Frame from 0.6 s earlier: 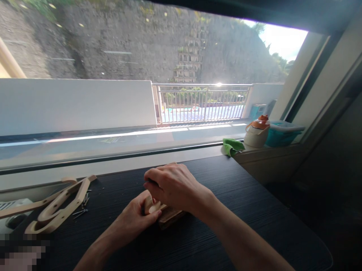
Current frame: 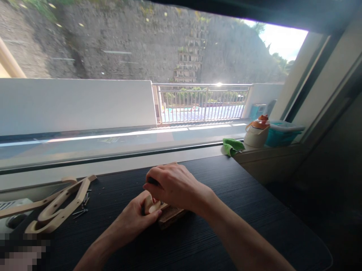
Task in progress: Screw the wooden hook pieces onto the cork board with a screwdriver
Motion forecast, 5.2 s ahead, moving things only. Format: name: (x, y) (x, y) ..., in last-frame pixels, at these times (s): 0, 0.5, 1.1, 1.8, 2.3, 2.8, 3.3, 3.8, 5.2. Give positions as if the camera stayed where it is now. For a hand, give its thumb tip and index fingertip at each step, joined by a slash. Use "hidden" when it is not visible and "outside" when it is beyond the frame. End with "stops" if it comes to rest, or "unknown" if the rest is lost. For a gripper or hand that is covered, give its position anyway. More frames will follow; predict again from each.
black-handled screwdriver: (153, 181) (153, 183) (157, 181) (157, 180) (160, 182) (163, 181) (163, 179) (163, 179) (155, 180)
brown cork board: (173, 212) (173, 212) (173, 212) (173, 212) (173, 212) (173, 212) (173, 212) (176, 205) (178, 212)
left hand: (161, 210)/(159, 206) (161, 210)/(160, 206) (161, 210)/(160, 205) (161, 209)/(159, 206) (161, 210)/(161, 203) (161, 210)/(161, 203) (160, 210)/(160, 203) (161, 209)/(160, 203) (164, 211)/(164, 197)
right hand: (146, 186)/(151, 183) (144, 187)/(148, 185) (150, 182)/(153, 184) (152, 182)/(150, 183) (151, 180)/(149, 178) (158, 172)/(161, 174) (158, 172)/(160, 172) (155, 173)/(163, 173) (149, 182)/(150, 177)

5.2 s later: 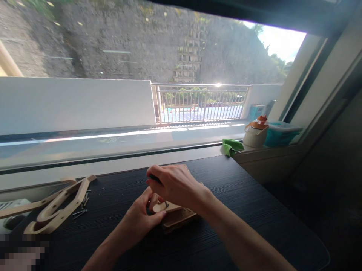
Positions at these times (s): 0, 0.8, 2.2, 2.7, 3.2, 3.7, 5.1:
black-handled screwdriver: (156, 180) (170, 183) (163, 191) (158, 192) (161, 192) (165, 193) (166, 196)
left hand: (165, 210)/(164, 196) (168, 216)/(170, 206) stops
right hand: (150, 181)/(151, 177) (162, 177)/(169, 179) (160, 199)/(166, 194) (156, 200)/(157, 195) (158, 198)/(159, 194) (159, 196)/(165, 191) (164, 200)/(165, 189)

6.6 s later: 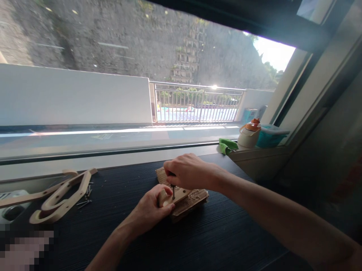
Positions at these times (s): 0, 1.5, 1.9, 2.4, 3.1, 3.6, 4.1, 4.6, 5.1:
black-handled screwdriver: (171, 179) (173, 180) (171, 187) (171, 180) (171, 181) (171, 179) (172, 182) (172, 183) (176, 179)
wooden hook piece: (170, 199) (170, 200) (170, 200) (168, 201) (169, 201) (165, 202) (158, 206) (152, 208) (146, 210)
metal screw: (174, 196) (173, 197) (174, 198) (172, 199) (172, 200) (168, 199) (158, 205) (152, 206) (157, 204)
left hand: (173, 204)/(172, 197) (173, 204)/(171, 196) (173, 204)/(170, 199) (173, 204)/(172, 197) (173, 204)/(172, 197) (172, 206)/(170, 197) (172, 210)/(170, 200) (172, 211)/(169, 203) (171, 211)/(164, 207)
right hand: (168, 178)/(170, 177) (165, 178)/(172, 176) (165, 181)/(169, 183) (164, 177)/(169, 176) (167, 180)/(168, 176) (167, 176)/(173, 173) (165, 179)/(172, 180) (169, 182)/(174, 183) (169, 180)/(175, 176)

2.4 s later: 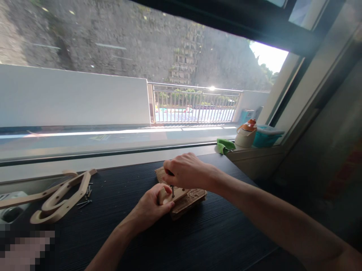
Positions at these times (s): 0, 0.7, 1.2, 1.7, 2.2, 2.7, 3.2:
left hand: (173, 202)/(172, 195) (173, 202)/(172, 195) (172, 204)/(170, 195) (173, 207)/(170, 198) (173, 208)/(169, 201) (172, 208)/(164, 205) (171, 208)/(164, 204)
right hand: (164, 175)/(170, 174) (168, 178)/(169, 174) (168, 174)/(173, 172) (165, 177)/(172, 178) (169, 180)/(174, 181) (169, 178)/(175, 175) (169, 176)/(177, 178)

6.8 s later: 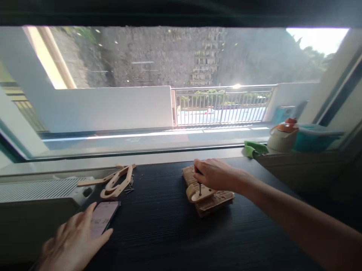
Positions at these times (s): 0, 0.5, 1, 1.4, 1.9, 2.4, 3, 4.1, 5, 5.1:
smartphone: (103, 218) (113, 204) stops
left hand: (113, 219)/(101, 202) (204, 200)/(205, 186) (203, 196)/(203, 193) stops
right hand: (195, 174)/(199, 173) (200, 183)/(200, 179) (198, 182)/(200, 177) (196, 178)/(196, 179) (196, 180)/(196, 179) (195, 176)/(197, 177) (193, 174)/(194, 172) (194, 176)/(197, 176) (195, 173)/(199, 175) (195, 177)/(198, 178)

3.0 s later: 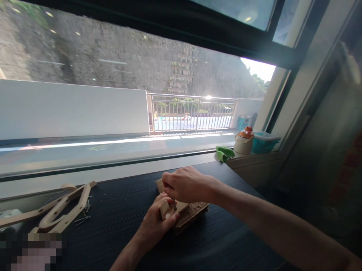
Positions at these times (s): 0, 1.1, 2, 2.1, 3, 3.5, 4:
right hand: (166, 189)/(168, 186) (168, 191)/(172, 190) (169, 188)/(174, 188) (169, 193)/(173, 193) (166, 190)/(169, 187) (168, 195)/(172, 192) (169, 186)/(175, 186)

